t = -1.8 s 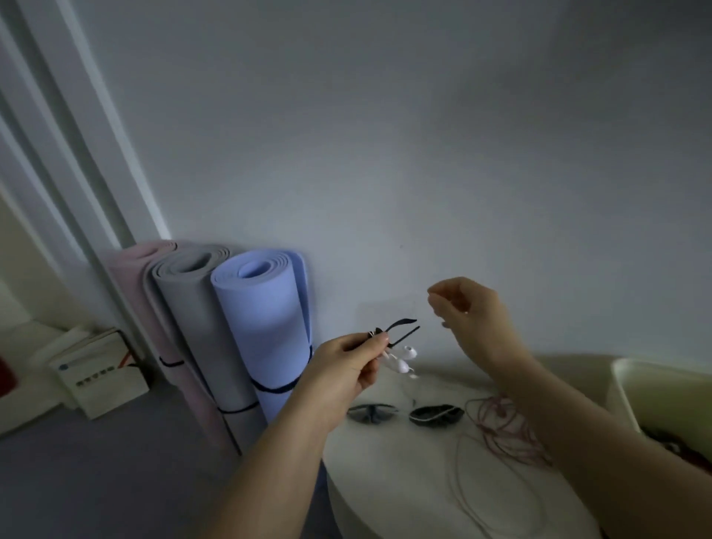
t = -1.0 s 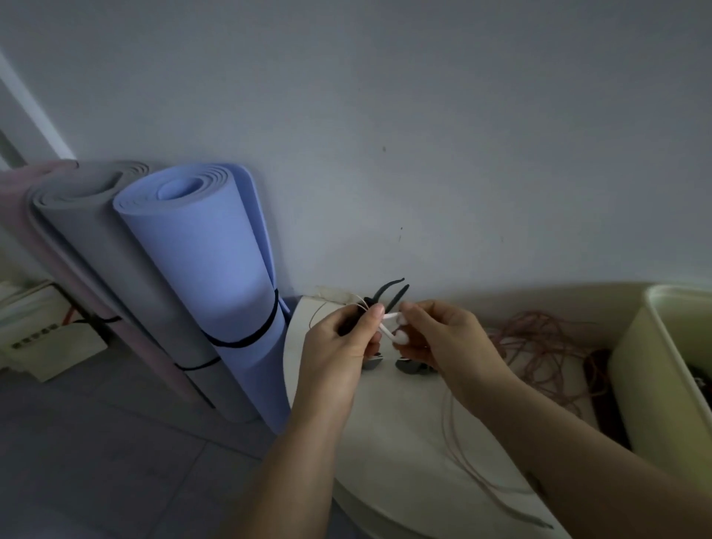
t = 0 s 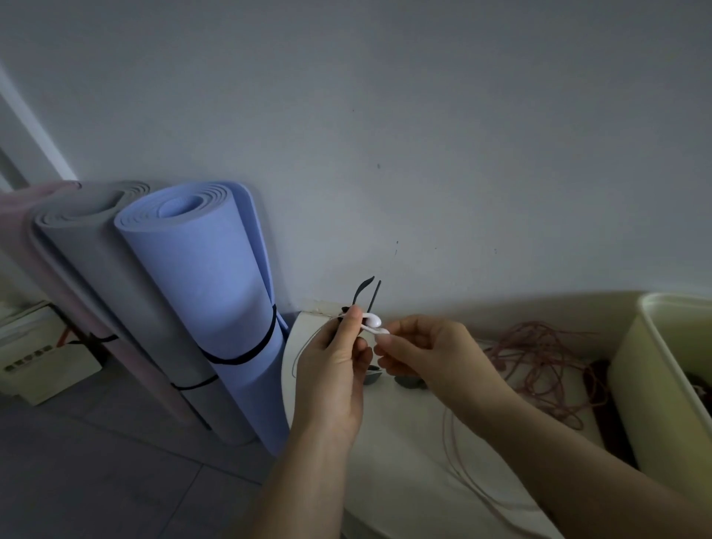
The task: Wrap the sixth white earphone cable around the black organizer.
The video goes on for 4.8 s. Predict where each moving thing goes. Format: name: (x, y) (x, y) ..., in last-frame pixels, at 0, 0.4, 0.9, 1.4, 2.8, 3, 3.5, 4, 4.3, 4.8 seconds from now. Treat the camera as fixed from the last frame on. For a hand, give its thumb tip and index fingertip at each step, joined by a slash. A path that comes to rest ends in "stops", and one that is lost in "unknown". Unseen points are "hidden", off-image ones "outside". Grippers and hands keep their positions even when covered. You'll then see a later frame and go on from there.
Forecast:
black cable organizer: (356, 311) (362, 309) (370, 308) (375, 310) (379, 309) (378, 312) (409, 393) (403, 418) (401, 413) (411, 382)
white wired earphones: (370, 326) (374, 326) (382, 324) (381, 332) (391, 326) (390, 329) (405, 406) (395, 431) (392, 425) (404, 397)
left hand: (359, 307)/(378, 320) (368, 310)/(379, 322) (375, 310)/(394, 324) (377, 315)/(386, 337) (383, 311)/(391, 319) (380, 313)/(387, 324) (425, 402)/(416, 407) (409, 433)/(404, 434) (410, 425)/(411, 414) (417, 397)/(405, 364)
right hand: (377, 338)/(376, 339) (376, 331)/(372, 347) (373, 332)/(366, 342) (385, 327)/(388, 321) (388, 327)/(384, 328) (388, 329)/(385, 329) (422, 355)/(375, 348) (397, 397)/(377, 398) (398, 401)/(400, 400) (411, 374)/(403, 384)

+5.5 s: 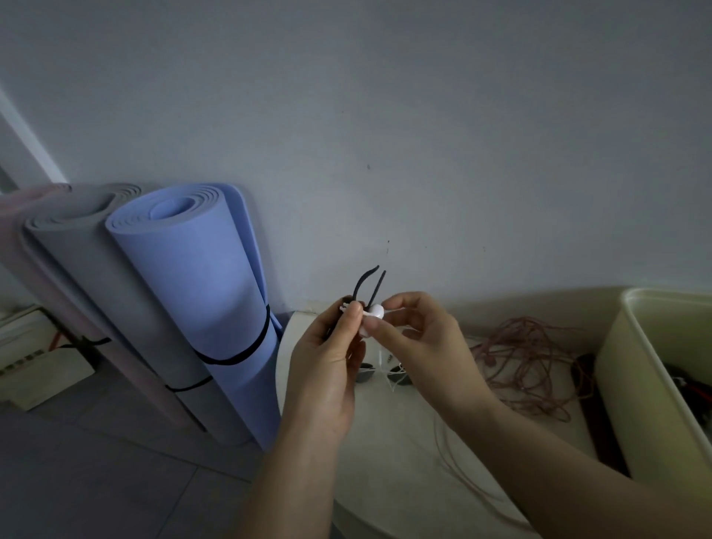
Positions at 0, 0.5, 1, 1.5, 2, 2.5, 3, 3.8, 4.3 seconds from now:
black cable organizer: (359, 304) (372, 314) (371, 320) (372, 319) (345, 318) (384, 328) (418, 345) (346, 316) (407, 343)
white wired earphones: (374, 317) (385, 316) (386, 320) (387, 323) (354, 308) (399, 334) (432, 357) (357, 311) (413, 360)
left hand: (360, 307)/(365, 305) (373, 313)/(372, 300) (374, 322)/(375, 311) (374, 325)/(376, 309) (350, 312)/(355, 300) (397, 329)/(392, 317) (427, 363)/(426, 335) (350, 315)/(357, 303) (417, 351)/(413, 333)
right hand: (364, 317)/(380, 302) (376, 329)/(381, 319) (381, 320)/(383, 324) (392, 306)/(384, 317) (371, 352)/(368, 373) (410, 312)/(411, 329) (424, 297)/(434, 325) (377, 353)/(364, 366) (420, 291)/(444, 318)

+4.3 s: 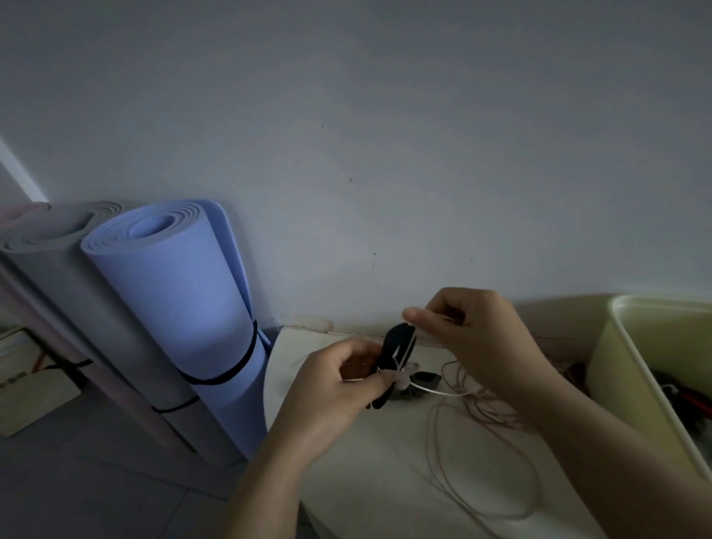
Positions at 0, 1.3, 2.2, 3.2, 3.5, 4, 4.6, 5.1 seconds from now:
black cable organizer: (393, 360) (326, 331) (399, 376) (349, 331) (383, 346) (399, 376) (355, 322) (327, 329)
white wired earphones: (398, 378) (334, 320) (410, 386) (363, 332) (395, 355) (409, 388) (366, 314) (332, 316)
left hand: (403, 368)/(399, 349) (334, 326)/(338, 319) (402, 382)/(404, 364) (365, 330)/(357, 321) (393, 350)/(384, 331) (392, 382)/(409, 369) (353, 329)/(367, 306) (327, 326)/(331, 322)
right hand: (404, 306)/(429, 333) (356, 358)/(357, 374) (412, 314)/(419, 331) (367, 344)/(378, 369) (393, 334)/(405, 337) (418, 321)/(418, 315) (371, 333)/(372, 366) (361, 363)/(354, 372)

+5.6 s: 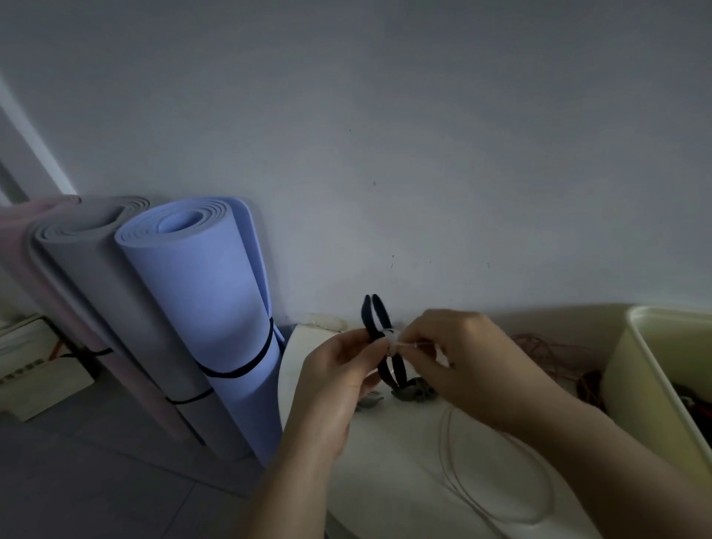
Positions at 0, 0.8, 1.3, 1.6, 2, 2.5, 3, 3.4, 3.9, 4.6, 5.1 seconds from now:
black cable organizer: (384, 339) (432, 377) (351, 320) (346, 323) (387, 351) (421, 380) (390, 334) (352, 328) (384, 347) (412, 342) (347, 328)
white wired earphones: (392, 340) (442, 387) (358, 311) (349, 313) (400, 356) (432, 388) (400, 331) (356, 319) (391, 347) (420, 343) (350, 318)
left hand: (384, 339)/(390, 330) (441, 387)/(441, 366) (349, 322)/(353, 313) (343, 326)/(349, 319) (397, 345)/(388, 334) (420, 380)/(430, 368) (387, 345)/(399, 327) (350, 332)/(358, 321) (395, 346)/(384, 339) (413, 344)/(421, 328) (345, 327)/(355, 315)
right hand: (395, 345)/(395, 356) (457, 274)/(456, 278) (385, 346)/(375, 366) (388, 350)/(380, 368) (400, 340)/(405, 349) (431, 317)/(439, 333) (398, 339)/(396, 368) (383, 361)/(368, 374) (393, 349)/(394, 359) (398, 339)/(402, 362) (389, 354)/(383, 364)

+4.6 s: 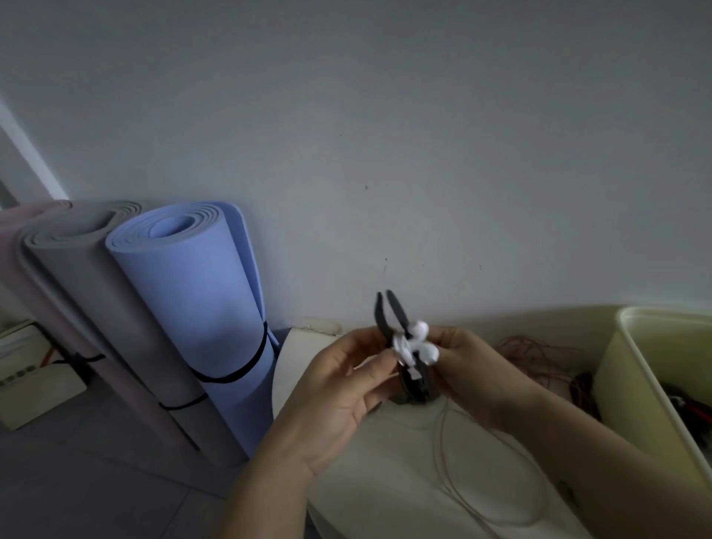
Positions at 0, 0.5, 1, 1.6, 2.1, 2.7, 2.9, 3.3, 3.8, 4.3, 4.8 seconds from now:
black cable organizer: (403, 345) (339, 332) (397, 370) (388, 342) (338, 333) (405, 376) (399, 383) (409, 384) (341, 329) (383, 359) (409, 367)
white wired earphones: (412, 346) (342, 322) (408, 377) (396, 341) (341, 323) (416, 379) (410, 388) (418, 393) (340, 320) (393, 365) (418, 370)
left hand: (404, 347)/(412, 330) (338, 331)/(347, 318) (401, 368)/(402, 353) (390, 346)/(401, 331) (337, 332)/(347, 319) (399, 373)/(404, 359) (395, 383)/(402, 365) (405, 388)/(414, 370) (340, 329)/(354, 320) (390, 355)/(387, 344) (405, 374)/(417, 352)
right hand: (390, 341)/(394, 364) (381, 357)/(376, 367) (401, 350)/(432, 354) (385, 338)/(389, 360) (381, 351)/(381, 367) (405, 332)/(420, 339) (403, 338)/(416, 344) (414, 329)/(433, 348) (376, 354)/(361, 361) (404, 321)/(415, 341) (408, 323)/(418, 349)

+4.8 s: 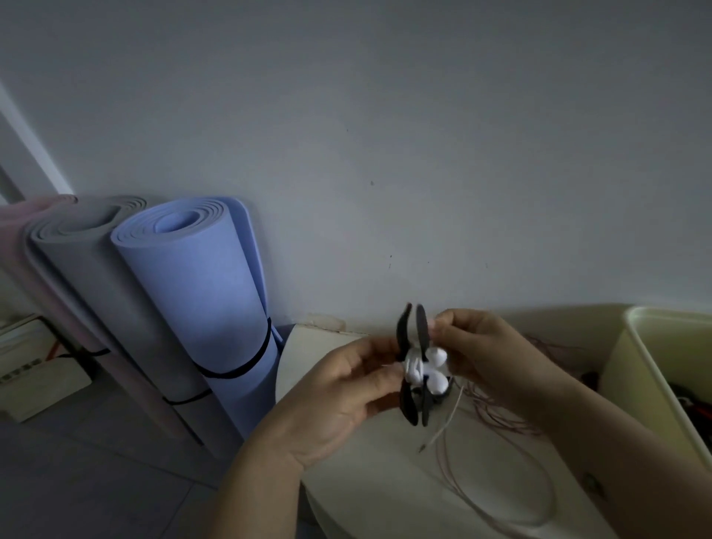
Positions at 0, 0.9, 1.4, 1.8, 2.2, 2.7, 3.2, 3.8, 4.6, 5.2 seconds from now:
black cable organizer: (414, 365) (367, 337) (400, 368) (390, 355) (411, 375) (413, 348) (352, 333) (413, 370) (401, 367) (422, 380)
white wired earphones: (424, 368) (374, 331) (411, 364) (395, 342) (423, 372) (422, 345) (356, 322) (427, 374) (416, 365) (438, 386)
left hand: (410, 372)/(422, 350) (364, 334)/(371, 331) (403, 360)/(401, 355) (390, 345)/(404, 345) (411, 368)/(414, 362) (413, 354)/(425, 334) (351, 328)/(361, 322) (420, 360)/(421, 347) (413, 352)/(420, 348) (435, 382)/(442, 367)
right hand: (414, 320)/(423, 347) (391, 348)/(398, 366) (415, 326)/(427, 345) (394, 347)/(399, 364) (425, 312)/(437, 331) (416, 327)/(427, 359) (387, 358)/(386, 373) (412, 336)/(436, 337) (416, 316)/(431, 329) (430, 349)/(454, 353)

